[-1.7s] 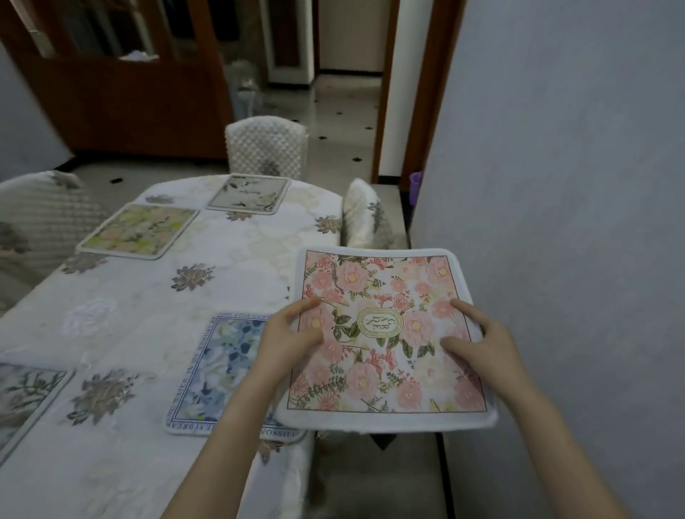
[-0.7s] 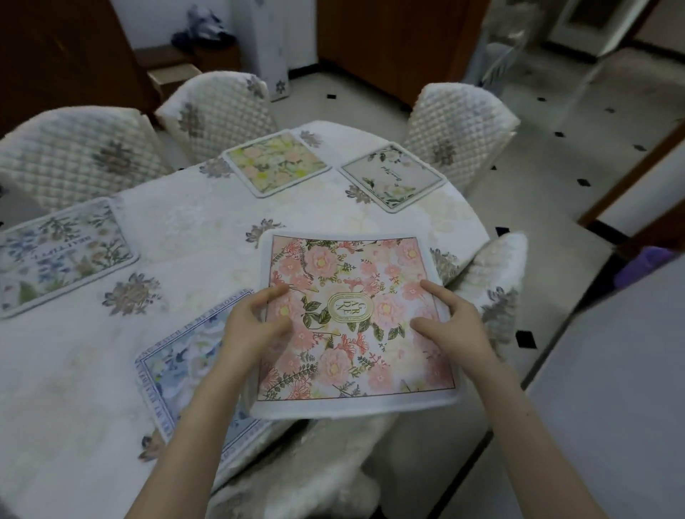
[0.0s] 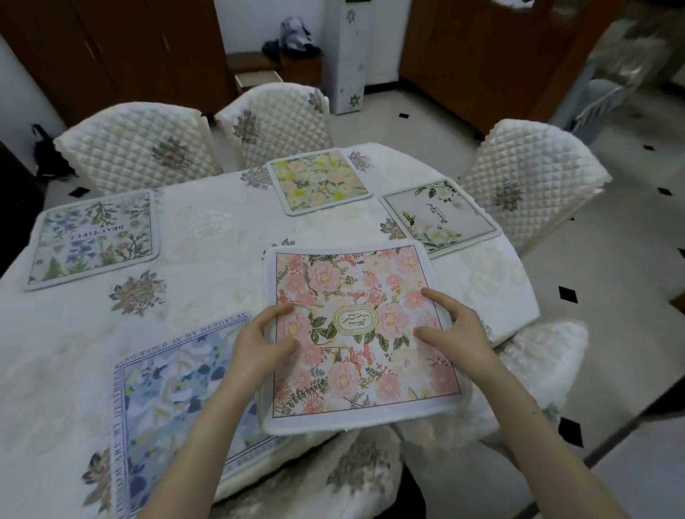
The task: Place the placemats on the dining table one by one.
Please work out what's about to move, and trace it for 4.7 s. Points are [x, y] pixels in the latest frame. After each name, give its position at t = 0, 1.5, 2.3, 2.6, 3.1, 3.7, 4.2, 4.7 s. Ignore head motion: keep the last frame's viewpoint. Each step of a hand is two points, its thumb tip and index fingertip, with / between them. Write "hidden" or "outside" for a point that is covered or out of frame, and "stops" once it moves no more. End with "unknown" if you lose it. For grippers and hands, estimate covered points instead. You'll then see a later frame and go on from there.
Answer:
pink floral placemat: [358, 326] [403, 314] [402, 317] [402, 315] [398, 308] stops
left hand: [293, 341]/[297, 304] [369, 338]/[355, 316] [363, 295]/[346, 282] [367, 294]/[347, 281] [400, 328]/[382, 312] [384, 328]/[369, 320] [389, 371]/[361, 347] [271, 486]/[246, 448]
right hand: [417, 329]/[421, 288] [444, 296]/[439, 276] [405, 278]/[400, 257] [410, 279]/[405, 256] [413, 321]/[402, 299] [441, 297]/[428, 277] [420, 324]/[394, 301] [336, 420]/[316, 389]

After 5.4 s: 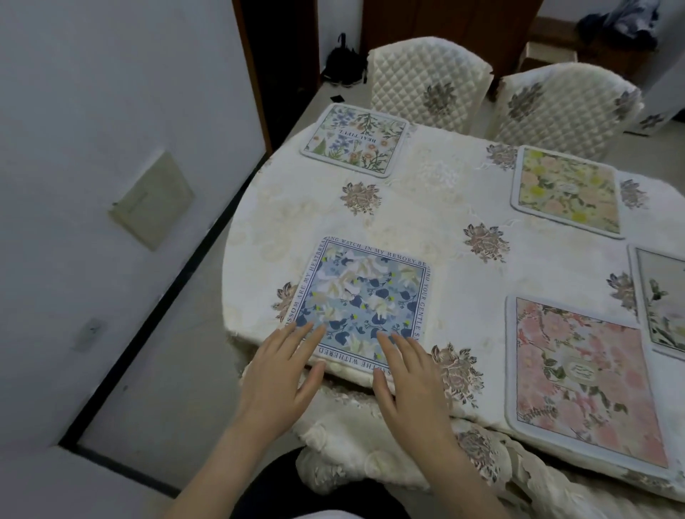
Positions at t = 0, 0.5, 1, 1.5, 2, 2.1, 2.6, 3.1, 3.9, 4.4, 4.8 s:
left hand: [323, 359]/[324, 327] [252, 312]/[260, 287] [80, 260]/[107, 242] [73, 209]/[97, 203] [140, 103]/[157, 98] [158, 102]/[174, 99] [222, 52]/[243, 54] [291, 60]/[309, 67] [365, 104]/[386, 105] [363, 114]/[382, 114] [354, 108]/[374, 112]
right hand: [377, 368]/[380, 332] [318, 329]/[331, 298] [148, 280]/[177, 259] [131, 218]/[152, 204] [173, 125]/[196, 121] [185, 120]/[209, 119] [232, 79]/[257, 86] [299, 87]/[317, 94] [354, 128]/[364, 140] [339, 142]/[353, 151] [333, 134]/[352, 140]

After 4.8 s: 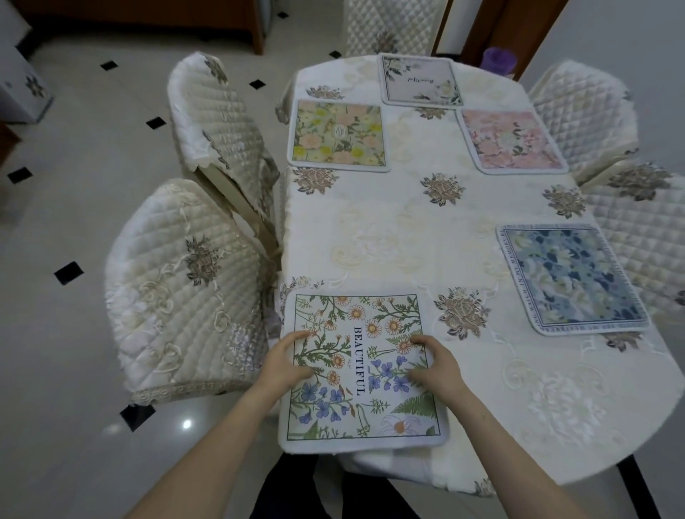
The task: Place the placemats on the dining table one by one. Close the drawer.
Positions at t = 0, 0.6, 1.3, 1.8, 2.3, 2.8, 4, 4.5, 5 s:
wildflower placemat printed BEAUTIFUL: [360, 364] [361, 312] [356, 310] [356, 314] [357, 313] [353, 300] stops
left hand: [312, 377]/[311, 337] [317, 321]/[314, 285] [319, 306]/[305, 276] [350, 277]/[342, 247] [318, 273]/[308, 251] [356, 330]/[348, 300] [324, 334]/[328, 307] [303, 484]/[288, 440] outside
right hand: [411, 379]/[409, 343] [412, 319]/[410, 287] [397, 308]/[406, 287] [339, 262]/[343, 245] [382, 269]/[392, 248] [345, 324]/[350, 298] [409, 313]/[407, 286] [388, 434]/[372, 392] outside/[231, 489]

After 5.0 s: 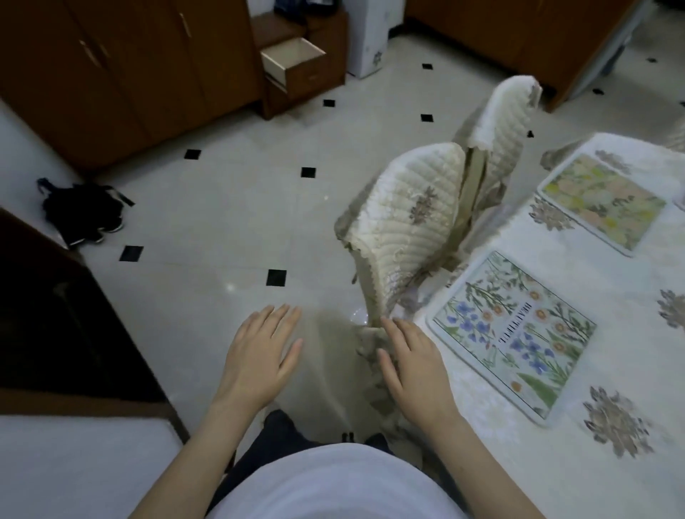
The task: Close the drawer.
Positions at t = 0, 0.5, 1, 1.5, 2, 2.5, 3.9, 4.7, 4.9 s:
left hand: [297, 337]/[293, 317] [150, 266]/[158, 258] [144, 197]/[152, 196] [176, 66]/[181, 73] [213, 25]/[218, 35] outside outside outside/[292, 3] [298, 27]/[292, 30]
right hand: [383, 347]/[383, 321] [233, 262]/[242, 240] [217, 191]/[228, 178] [244, 80]/[253, 78] [260, 32]/[271, 36] outside outside outside [314, 27]/[310, 29]

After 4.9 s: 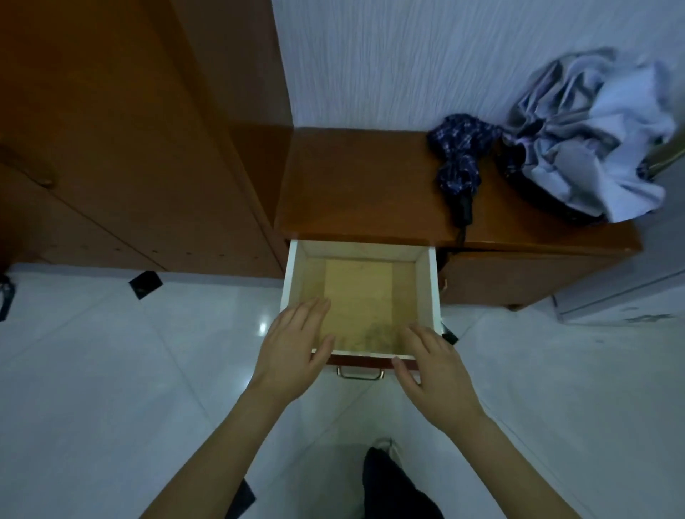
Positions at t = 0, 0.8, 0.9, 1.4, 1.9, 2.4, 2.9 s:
wooden drawer with metal handle: [362, 305] [363, 318] [362, 316] [361, 295] [361, 274] [361, 266] [360, 265]
left hand: [331, 333]/[327, 305] [362, 259]/[357, 225] [363, 262]/[357, 225] [366, 263]/[358, 225] [358, 282]/[359, 227] [353, 254]/[357, 223] [354, 255]/[355, 223]
right hand: [394, 358]/[395, 330] [368, 367]/[371, 323] [366, 363]/[371, 316] [364, 322]/[381, 272] [366, 286]/[393, 234] [370, 258]/[394, 230] [371, 251]/[390, 220]

